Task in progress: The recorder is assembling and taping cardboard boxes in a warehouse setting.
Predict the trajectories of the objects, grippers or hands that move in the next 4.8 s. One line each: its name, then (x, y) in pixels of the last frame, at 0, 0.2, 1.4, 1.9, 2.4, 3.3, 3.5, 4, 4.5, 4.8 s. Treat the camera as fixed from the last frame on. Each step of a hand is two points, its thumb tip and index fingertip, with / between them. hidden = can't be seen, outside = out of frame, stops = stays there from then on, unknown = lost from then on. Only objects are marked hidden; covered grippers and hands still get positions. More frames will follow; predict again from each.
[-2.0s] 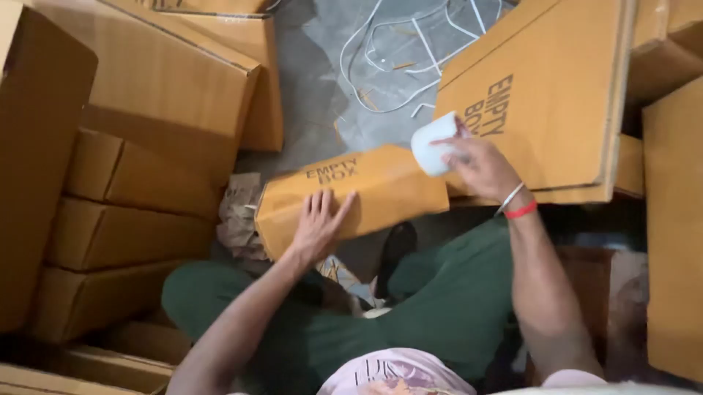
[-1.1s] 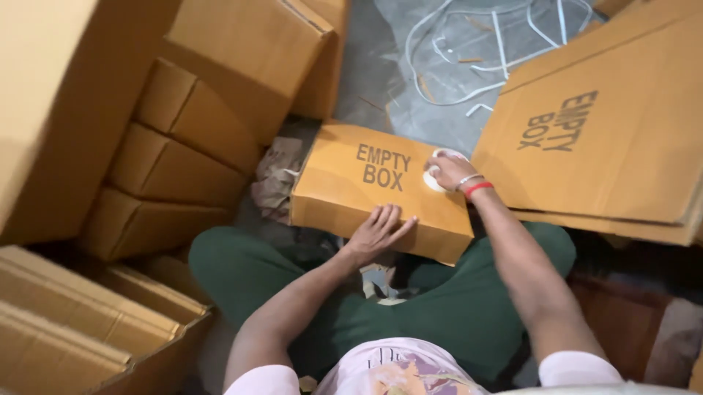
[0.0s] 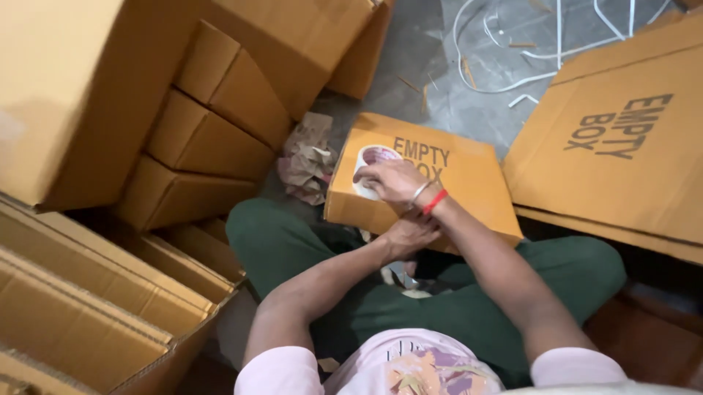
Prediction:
assembled cardboard box printed EMPTY BOX: (424, 182) (417, 185) (415, 179) (404, 174) (413, 176) (411, 189) (410, 190) (413, 193) (440, 145) (443, 165)
white tape roll: (377, 171) (423, 155) (465, 164) (396, 100) (381, 123) (453, 163) (489, 200) (471, 180) (682, 159) (535, 164)
left hand: (425, 245)/(449, 223) (432, 236)/(456, 219) (422, 231)/(452, 214) (431, 227)/(452, 210) (439, 230)/(453, 214) (426, 238)/(454, 217) (417, 239)/(444, 219) (419, 245)/(445, 223) (445, 184)/(440, 113) (433, 174)/(406, 111)
right hand: (369, 182)/(361, 176) (413, 162)/(404, 154) (458, 159)/(453, 162) (392, 93)/(389, 92) (371, 121)/(368, 121) (438, 158)/(436, 157) (482, 197)/(477, 192) (451, 182)/(450, 180) (666, 162)/(677, 150) (525, 169)/(544, 150)

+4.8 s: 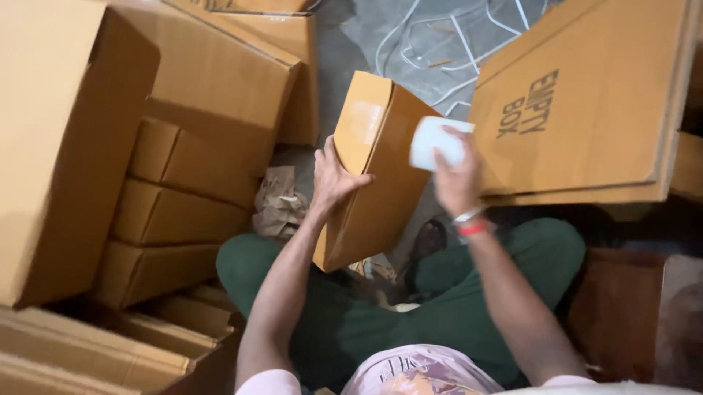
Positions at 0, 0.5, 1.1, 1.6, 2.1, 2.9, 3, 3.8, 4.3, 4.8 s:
assembled cardboard box printed EMPTY BOX: (376, 170) (378, 171) (373, 176) (373, 166) (366, 163) (277, 9) outside outside outside outside
white tape roll: (440, 144) (431, 160) (437, 156) (408, 162) (399, 229) (429, 248) (430, 245) (425, 244) (405, 224) (398, 220)
left hand: (370, 181)/(328, 135) (366, 178)/(333, 135) (363, 166)/(332, 134) (368, 161)/(340, 125) (359, 155)/(325, 125) (280, 61)/(169, 11) (254, 24)/outside outside (318, 118)/(315, 116) (396, 206)/(385, 205)
right hand: (434, 151)/(443, 131) (426, 148)/(436, 142) (443, 141)/(439, 141) (417, 145)/(409, 149) (410, 207)/(404, 209) (411, 233)/(413, 233) (413, 232)/(417, 233) (407, 230)/(409, 232) (395, 214)/(399, 208) (400, 218)/(403, 183)

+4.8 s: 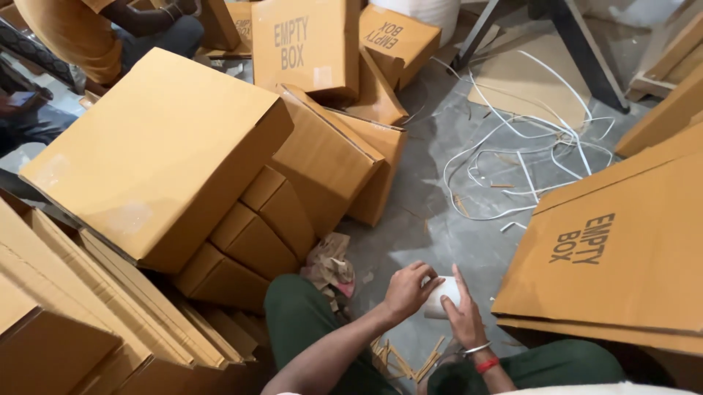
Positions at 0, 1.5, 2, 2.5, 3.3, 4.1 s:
white tape roll: (442, 297) (390, 315) (397, 310) (538, 311) (370, 232) (339, 236)
flattened cardboard box printed EMPTY BOX: (610, 241) (610, 241) (610, 241) (603, 223) (465, 198) (461, 189)
left hand: (444, 281)/(434, 278) (445, 298)/(444, 291) (451, 304)/(453, 292) (618, 313)/(654, 281) (405, 194)/(405, 185) (396, 198)/(397, 180)
right hand: (444, 297)/(453, 267) (538, 314)/(552, 310) (642, 319)/(686, 314) (630, 316)/(656, 297) (677, 348)/(701, 344) (389, 304)/(389, 289)

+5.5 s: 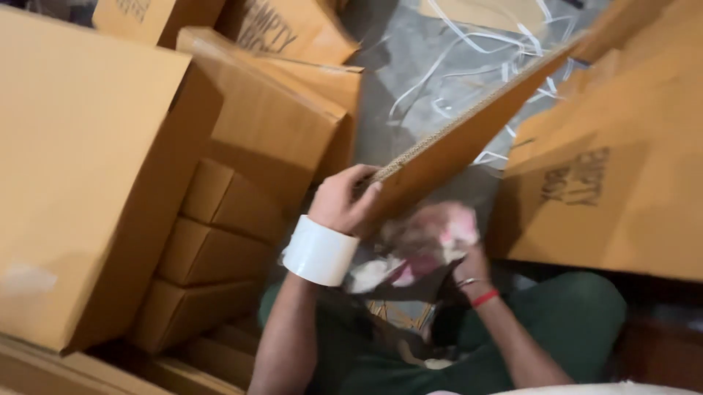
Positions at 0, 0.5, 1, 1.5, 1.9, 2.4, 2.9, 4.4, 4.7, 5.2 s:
white tape roll: (320, 252) (353, 248) (370, 296) (308, 344) (377, 300) (380, 371) (397, 354) (419, 358) (448, 393) (360, 366)
flattened cardboard box printed EMPTY BOX: (461, 137) (500, 148) (506, 186) (455, 206) (447, 222) (455, 222) (449, 153) (459, 134) (519, 124) (449, 211)
white and pink cloth rag: (423, 241) (472, 171) (466, 175) (616, 144) (502, 184) (566, 177) (478, 231) (490, 225) (392, 291) (626, 385)
left hand: (381, 185)/(380, 167) (437, 178)/(430, 170) (469, 238)/(455, 200) (388, 270)/(386, 242) (461, 218)/(459, 195) (436, 261)/(429, 249) (414, 227)/(399, 219) (426, 239)/(411, 233) (521, 205)/(514, 181) (472, 239)/(483, 223)
right hand: (463, 238)/(452, 226) (454, 172)/(462, 158) (451, 179)/(470, 170) (601, 135)/(592, 120) (489, 191)/(498, 176) (563, 153)/(575, 139) (445, 207)/(446, 196) (483, 177)/(461, 154) (391, 258)/(377, 254) (599, 359)/(583, 319)

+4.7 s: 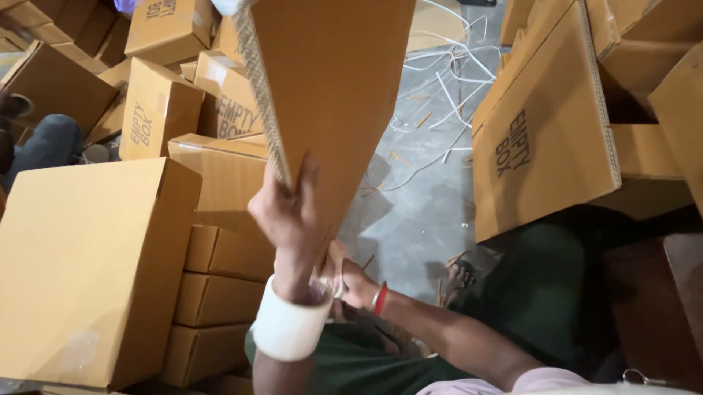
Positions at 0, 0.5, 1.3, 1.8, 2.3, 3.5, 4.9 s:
white tape roll: (291, 320) (255, 329) (239, 342) (258, 342) (283, 314) (272, 317) (269, 269)
flattened cardboard box printed EMPTY BOX: (324, 99) (324, 191) (335, 224) (314, 215) (322, 203) (324, 207) (329, 188)
white and pink cloth rag: (333, 274) (485, 269) (408, 154) (406, 291) (328, 239) (379, 224) (390, 165)
left hand: (306, 157)/(291, 142) (325, 200)/(323, 184) (312, 245)/(323, 242) (293, 231)/(299, 219) (289, 201)/(280, 184) (293, 216)/(283, 197) (299, 227)/(283, 198)
right hand: (326, 247)/(311, 246) (498, 268)/(475, 237) (429, 108)/(414, 96) (401, 255)/(393, 250) (335, 302)/(329, 279) (383, 227)/(378, 215) (373, 160)/(377, 157)

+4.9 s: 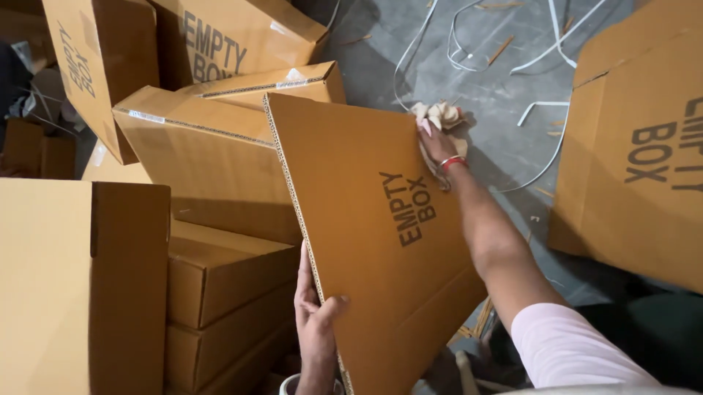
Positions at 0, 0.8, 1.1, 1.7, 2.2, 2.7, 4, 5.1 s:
white tape roll: (302, 386) outside outside outside outside outside outside outside
flattened cardboard box printed EMPTY BOX: (379, 225) (386, 292) (391, 310) (403, 381) (430, 339) (428, 347) (518, 162) (372, 376)
white and pink cloth rag: (442, 132) (468, 284) (416, 335) outside (631, 363) hidden hidden hidden
left hand: (338, 300)/(307, 241) (349, 316)/(311, 255) (349, 333)/(315, 279) outside/(345, 351) (380, 346)/(367, 281) (394, 346)/(368, 279) (283, 342)/(281, 329) outside
right hand: (419, 126)/(422, 118) (446, 293)/(448, 282) (410, 380)/(401, 361) outside (613, 329)/(612, 325) (643, 348)/(640, 338) (567, 99)/(586, 104) (418, 322)/(401, 270)

